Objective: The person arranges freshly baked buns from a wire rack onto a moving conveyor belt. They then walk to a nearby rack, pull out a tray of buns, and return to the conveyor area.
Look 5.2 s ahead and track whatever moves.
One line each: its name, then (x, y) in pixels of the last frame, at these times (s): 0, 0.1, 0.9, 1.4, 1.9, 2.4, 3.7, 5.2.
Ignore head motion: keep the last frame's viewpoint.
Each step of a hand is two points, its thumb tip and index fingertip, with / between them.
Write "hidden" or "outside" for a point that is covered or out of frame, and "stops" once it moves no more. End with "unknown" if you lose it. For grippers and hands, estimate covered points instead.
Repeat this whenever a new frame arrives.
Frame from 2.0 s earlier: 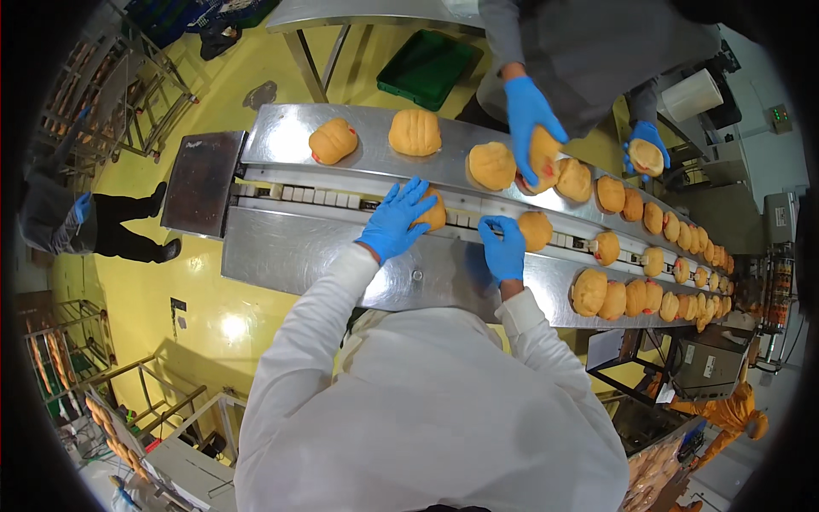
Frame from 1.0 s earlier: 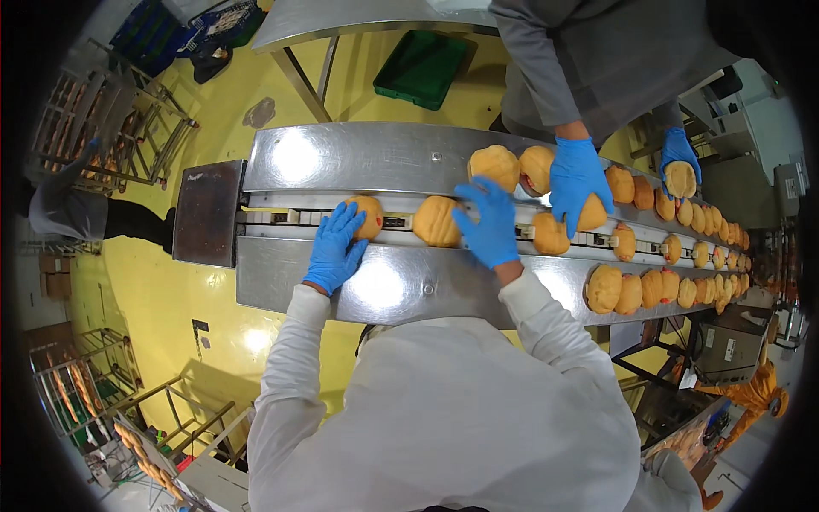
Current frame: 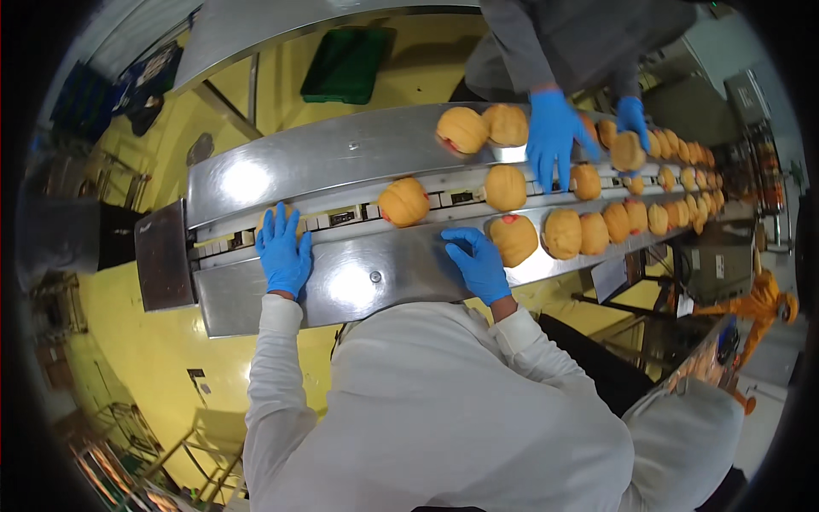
golden filled bun: (282, 227) (289, 228) (428, 227) (428, 227) (428, 227) (428, 227) hidden hidden
golden bun with red filling: (512, 239) (512, 239) (258, 246) (289, 252) (289, 252) (289, 252) hidden hidden
golden bun with red filling: (462, 131) (462, 131) (462, 131) (462, 131) (313, 163) (341, 213) (341, 213) hidden
left hand: (307, 235)/(296, 213) (307, 234)/(296, 212) (301, 277)/(283, 264) (303, 282)/(287, 271) (310, 280)/(293, 270) (310, 277)/(294, 264) (277, 408)/(278, 406) (113, 388)/(114, 375)
right hand: (447, 250)/(444, 235) (452, 253)/(453, 236) (294, 251)/(271, 220) (387, 237)/(384, 215) (309, 187)/(307, 144) (354, 260)/(342, 242) (261, 295)/(269, 296) (177, 309)/(182, 303)

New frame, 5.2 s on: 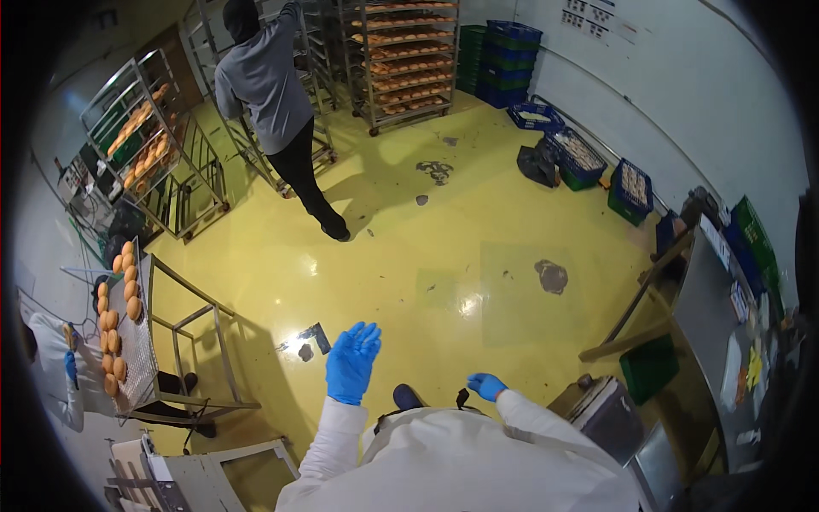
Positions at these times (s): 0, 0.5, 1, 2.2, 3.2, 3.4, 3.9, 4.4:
tall wheeled rack of buns: (407, 54) (407, 54) (407, 54) (407, 54) (389, 39) (396, 34) (393, 34) (383, 30)
left hand: (343, 331)/(362, 323) (361, 268)/(372, 270) (287, 317)/(289, 321) (305, 161)/(303, 166) (342, 23)/(346, 25) (343, 23)/(348, 25) (340, 31)/(344, 33) (337, 34)/(342, 37)
right hand: (466, 383)/(468, 379) (472, 345)/(473, 350) (404, 118)/(384, 116) (376, 130)/(378, 134) (363, 112)/(364, 116) (352, 125)/(353, 130) (354, 128)/(354, 131) (361, 156)/(363, 159)

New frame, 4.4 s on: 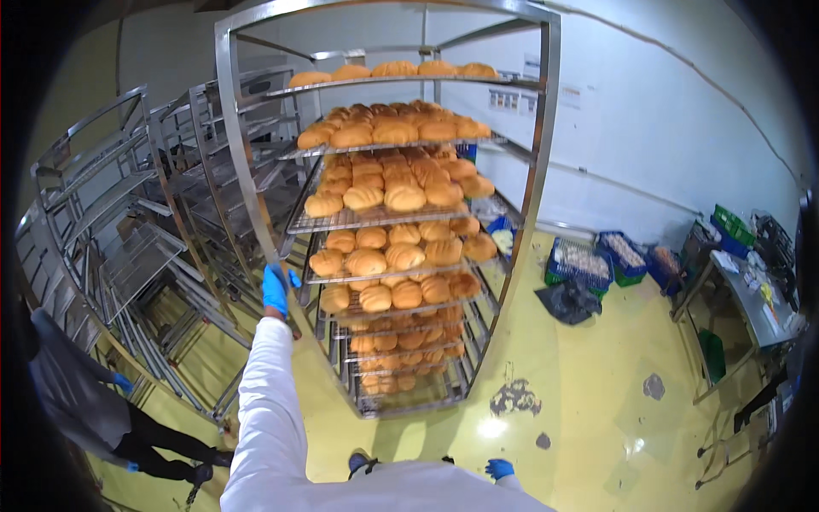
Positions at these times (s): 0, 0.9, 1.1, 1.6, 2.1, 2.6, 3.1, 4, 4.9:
tall wheeled rack of buns: (390, 224) (450, 291) (463, 298) (531, 337) (625, 413) (588, 385) (644, 353) (634, 215) (607, 191)
left hand: (268, 260)/(285, 266) (498, 317)/(503, 324) (529, 336)/(533, 341) (626, 387)/(624, 388) (730, 416)/(730, 413) (753, 362)/(746, 354) outside (591, 286)/(581, 289) (540, 407)/(562, 401)
right hand: (484, 463)/(485, 462) outside outside (674, 508)/(669, 509) (727, 437)/(721, 440) (754, 352)/(745, 350) (773, 287)/(769, 294) (774, 256)/(767, 258) (794, 244)/(790, 236)

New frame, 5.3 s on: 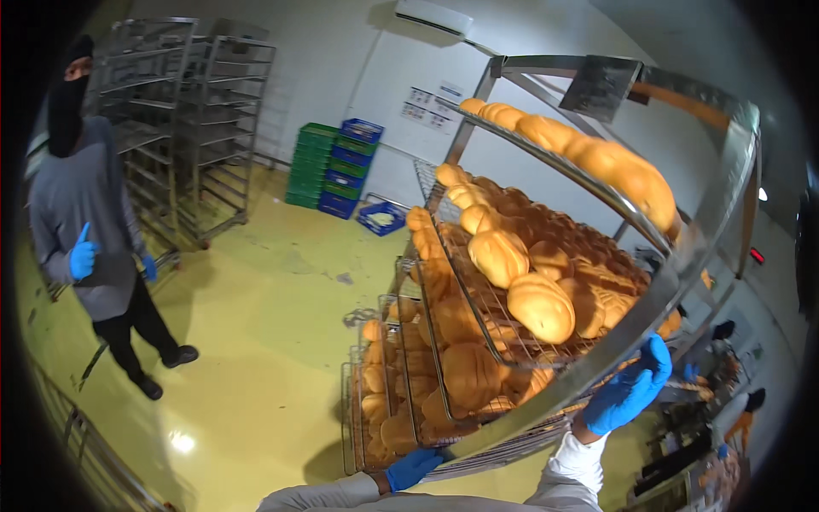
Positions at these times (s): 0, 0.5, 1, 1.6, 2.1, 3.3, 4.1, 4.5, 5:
tall wheeled rack of buns: (525, 294) (555, 334) (561, 348) (560, 359) (518, 328) (490, 365) stops
left hand: (442, 466)/(446, 454) (449, 491)/(457, 483) (448, 499)/(449, 498) (442, 510)/(446, 505) (424, 449)/(415, 445) (552, 509)/(548, 506) (617, 437)/(611, 432) (641, 417)/(645, 409) (641, 403)/(640, 398)
right hand: (648, 374)/(654, 345) (615, 397)/(639, 379) (637, 442)/(657, 427) (634, 438)/(636, 426) outside outside (615, 484)/(611, 485) (615, 490)/(612, 492) (634, 479)/(631, 480)

